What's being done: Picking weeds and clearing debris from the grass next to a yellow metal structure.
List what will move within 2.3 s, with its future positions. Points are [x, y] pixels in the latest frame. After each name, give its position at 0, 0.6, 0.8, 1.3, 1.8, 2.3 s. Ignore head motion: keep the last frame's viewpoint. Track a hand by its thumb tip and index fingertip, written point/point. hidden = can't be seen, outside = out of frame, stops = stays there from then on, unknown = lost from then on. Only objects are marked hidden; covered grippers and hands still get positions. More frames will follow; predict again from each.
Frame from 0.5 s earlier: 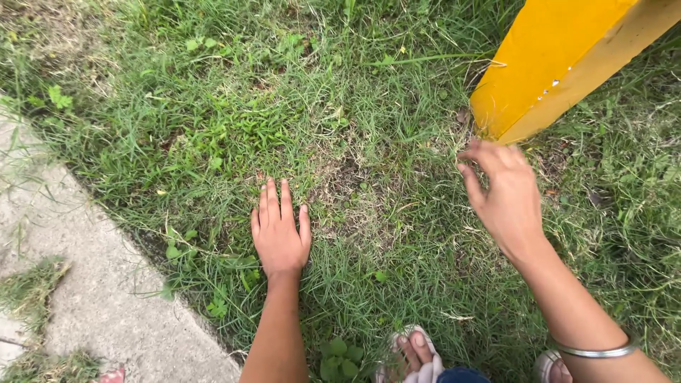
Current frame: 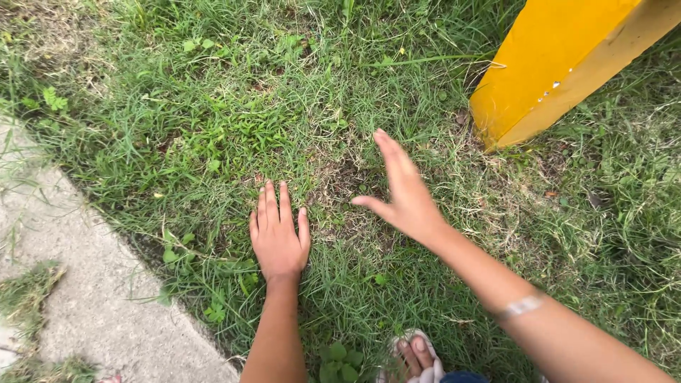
small tuft of grass and weeds: hidden [333, 137] [338, 127] [348, 121] [348, 147] [480, 140]
right hand: [352, 196]/[373, 134] [328, 162]/[324, 152] [336, 177]/[336, 129] [343, 118]/[338, 134] [347, 152]/[346, 172] [473, 150]/[477, 153]

